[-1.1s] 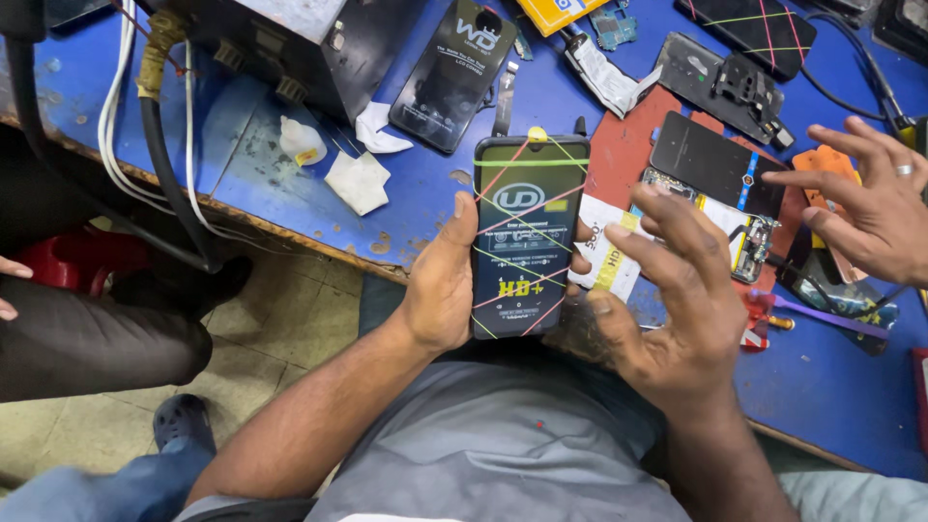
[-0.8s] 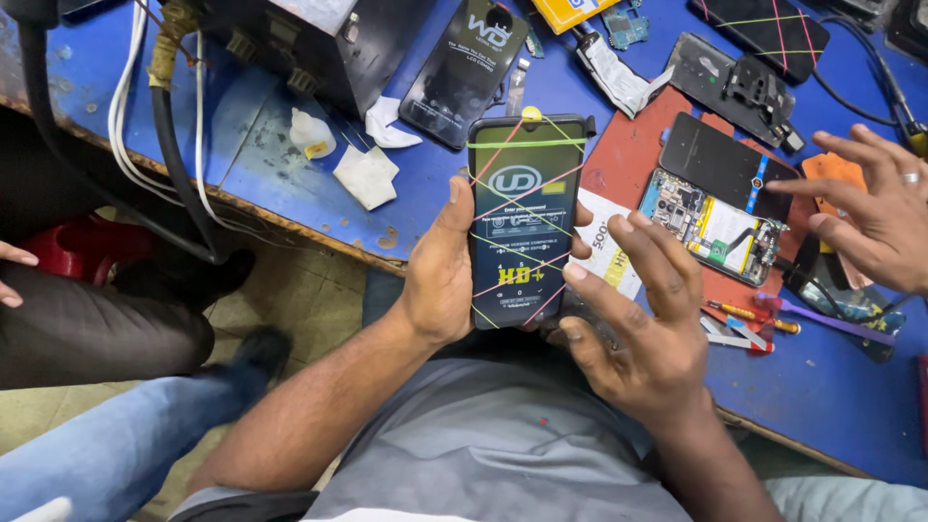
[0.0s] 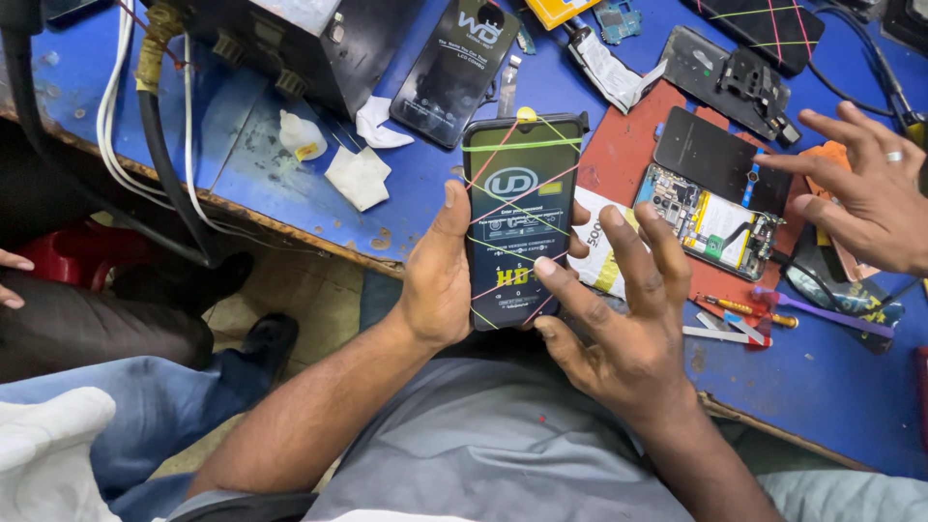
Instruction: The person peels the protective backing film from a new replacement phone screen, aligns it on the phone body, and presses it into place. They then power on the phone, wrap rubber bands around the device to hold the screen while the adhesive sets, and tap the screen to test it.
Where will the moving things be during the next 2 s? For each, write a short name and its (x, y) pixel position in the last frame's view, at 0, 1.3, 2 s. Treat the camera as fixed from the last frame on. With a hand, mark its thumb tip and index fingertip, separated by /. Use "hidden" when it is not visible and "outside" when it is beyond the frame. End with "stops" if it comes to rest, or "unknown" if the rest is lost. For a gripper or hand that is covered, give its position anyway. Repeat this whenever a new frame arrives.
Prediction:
right hand: (536, 318)/(545, 272) (533, 317)/(548, 263) (590, 317)/(583, 287)

